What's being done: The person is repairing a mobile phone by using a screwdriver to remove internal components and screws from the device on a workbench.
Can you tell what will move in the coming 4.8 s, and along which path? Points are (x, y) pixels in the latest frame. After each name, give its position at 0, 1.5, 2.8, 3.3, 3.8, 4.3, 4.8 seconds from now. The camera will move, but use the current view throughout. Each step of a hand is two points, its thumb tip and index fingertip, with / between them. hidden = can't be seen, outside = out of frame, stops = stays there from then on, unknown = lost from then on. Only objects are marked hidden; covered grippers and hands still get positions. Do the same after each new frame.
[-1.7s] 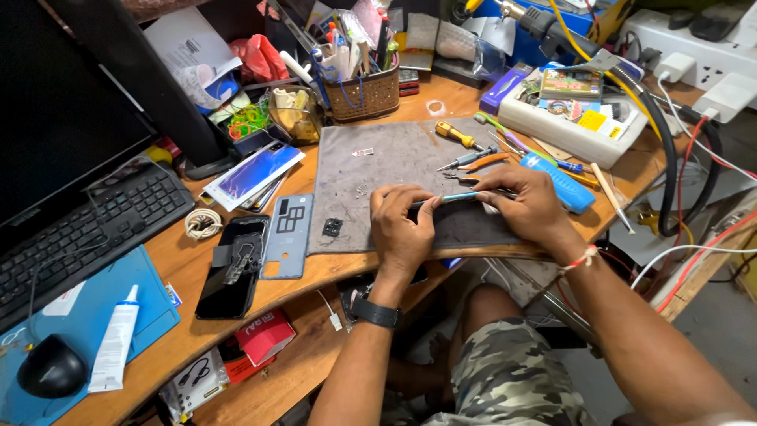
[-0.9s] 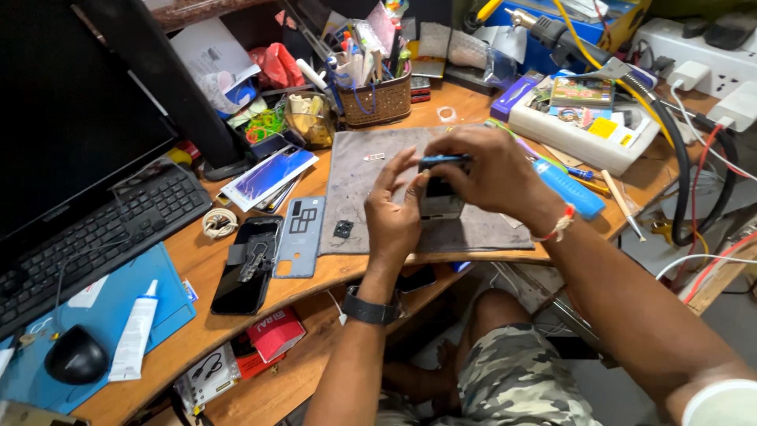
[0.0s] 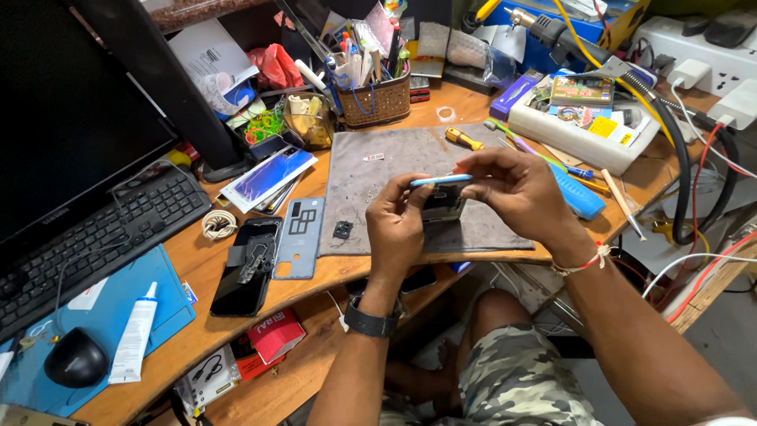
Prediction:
opened light-blue smartphone: (441, 198) (442, 219) (468, 219) (538, 236) (508, 219) (427, 217) (420, 231)
small black square camera cover: (343, 231) (343, 231) (343, 231) (343, 231) (343, 231) (343, 231) (280, 248)
left hand: (429, 187)/(428, 180) (430, 220)/(411, 207) (452, 217)/(447, 214) (514, 238)/(510, 234) (497, 232)/(484, 221) (328, 244)/(314, 231) (338, 240)/(320, 232)
right hand: (470, 193)/(466, 167) (478, 219)/(477, 205) (488, 219)/(484, 207) (544, 225)/(540, 214) (488, 204)/(482, 194) (446, 197)/(442, 197) (429, 210)/(426, 202)

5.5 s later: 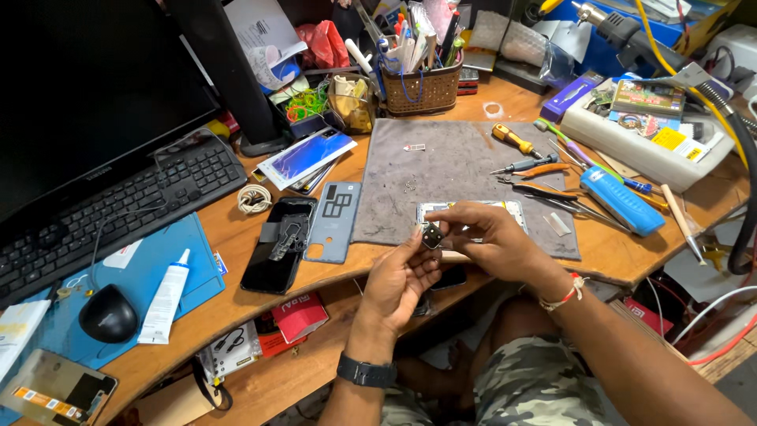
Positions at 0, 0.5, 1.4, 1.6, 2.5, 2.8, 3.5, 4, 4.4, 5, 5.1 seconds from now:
small black square camera cover: (432, 234) (460, 204) (423, 222) (423, 222) (427, 237) (427, 237) (428, 230) (425, 230) (427, 230) (425, 225) (426, 222)
left hand: (412, 232)/(433, 238) (380, 228)/(392, 227) (415, 234)/(412, 214) (415, 235)/(412, 217) (425, 237)/(420, 224) (426, 240)/(422, 228) (424, 229)/(421, 220) stops
right hand: (454, 245)/(431, 219) (470, 214)/(459, 193) (435, 221)/(425, 213) (434, 233)/(423, 217) outside outside (463, 260)/(446, 223) (444, 265)/(432, 230) (442, 242)/(437, 223) (438, 230)/(435, 217) (438, 229)/(433, 217)

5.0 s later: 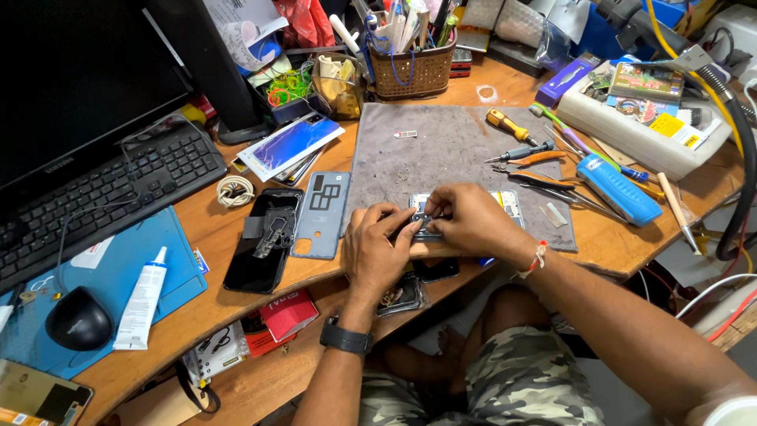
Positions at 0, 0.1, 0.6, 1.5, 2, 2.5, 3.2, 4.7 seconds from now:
left hand: (419, 225)/(414, 212) (419, 224)/(414, 211) (420, 225)/(417, 212) (422, 233)/(417, 225) (404, 217)/(396, 200) (396, 222)/(390, 212) (432, 199)/(426, 191) (445, 204)/(438, 207)
right hand: (435, 225)/(432, 212) (436, 224)/(430, 211) (435, 227)/(431, 214) (430, 242)/(422, 224) (482, 240)/(470, 182) (489, 245)/(471, 190) (492, 240)/(485, 170) (518, 208)/(508, 205)

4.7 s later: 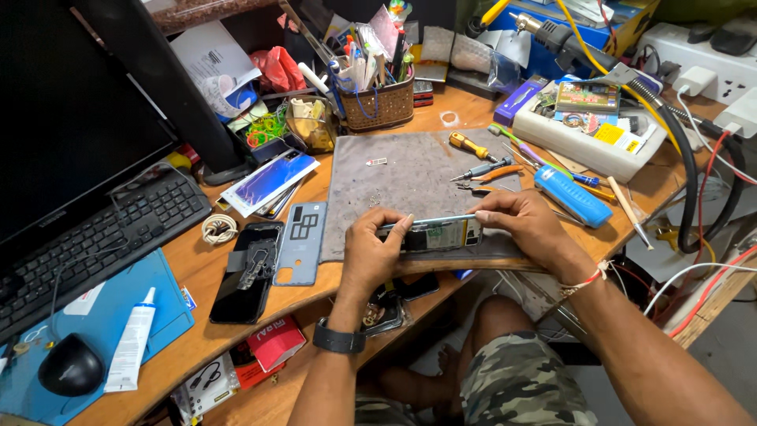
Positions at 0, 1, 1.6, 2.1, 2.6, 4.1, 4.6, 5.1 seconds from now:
gray-blue precision screwdriver: (481, 170) (481, 170) (481, 170) (481, 170) (481, 170) (513, 161) (480, 180) (476, 178)
left hand: (408, 220)/(403, 223) (389, 235)/(391, 234) (381, 232)/(385, 230) (382, 219)/(376, 210) (354, 223)/(346, 206) (372, 175)/(365, 180) (463, 208)/(455, 206) (460, 204)/(454, 201)
right hand: (478, 218)/(470, 216) (484, 232)/(478, 227) (487, 232)/(480, 223) (483, 222)/(474, 212) (469, 216)/(473, 202) (528, 143)/(530, 129) (489, 166)/(488, 151) (484, 167)/(477, 151)

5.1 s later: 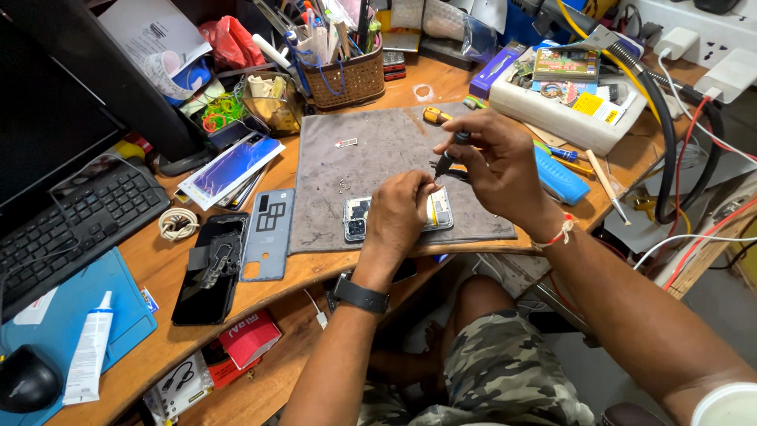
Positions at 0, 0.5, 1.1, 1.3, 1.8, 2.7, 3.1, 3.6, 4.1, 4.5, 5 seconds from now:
gray-blue precision screwdriver: (448, 159) (439, 164) (443, 162) (446, 165) (452, 192) (448, 200) (448, 201) (449, 199) (446, 206) (456, 195) (466, 204)
left hand: (435, 185)/(428, 183) (433, 185)/(429, 182) (435, 185)/(427, 183) (437, 189)/(432, 186) (441, 215)/(437, 209) (447, 230)/(435, 219) (445, 235)/(433, 217) (435, 226)/(432, 222) (435, 223)/(431, 221) (434, 222)/(432, 220) (437, 230)/(428, 228)
right hand: (456, 146)/(447, 129) (450, 152)/(432, 142) (454, 151)/(439, 139) (458, 154)/(443, 141) (461, 180)/(449, 168) (456, 189)/(439, 180) (458, 192)/(440, 181) (462, 188)/(446, 175) (464, 197)/(444, 187) (466, 183)/(458, 167) (483, 191)/(480, 172)

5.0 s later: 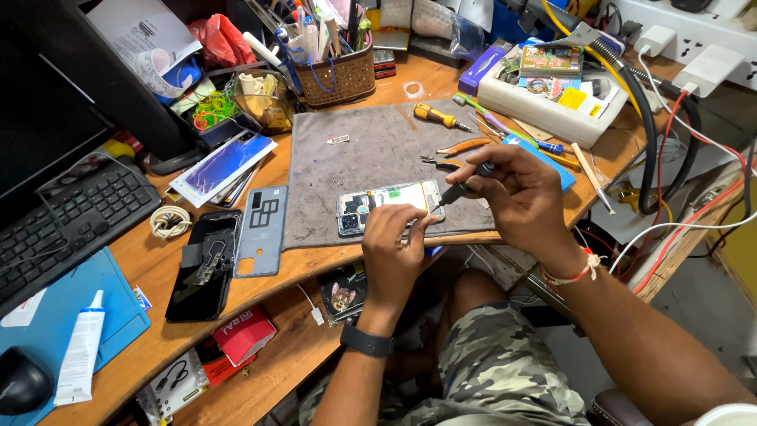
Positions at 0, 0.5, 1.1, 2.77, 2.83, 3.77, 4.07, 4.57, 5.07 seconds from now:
gray-blue precision screwdriver: (458, 189) (454, 203) (444, 198) (428, 193) (427, 193) (433, 192) (433, 191) (434, 190) (456, 143)
left hand: (431, 216)/(421, 214) (431, 221)/(426, 217) (445, 225)/(433, 212) unknown
right hand: (474, 177)/(471, 159) (468, 194)/(462, 179) (453, 188)/(439, 177) (428, 178)/(420, 161) (438, 184)/(419, 161) (432, 180)/(418, 162) (427, 179)/(417, 164) (428, 182)/(421, 169) (470, 129)/(462, 112)

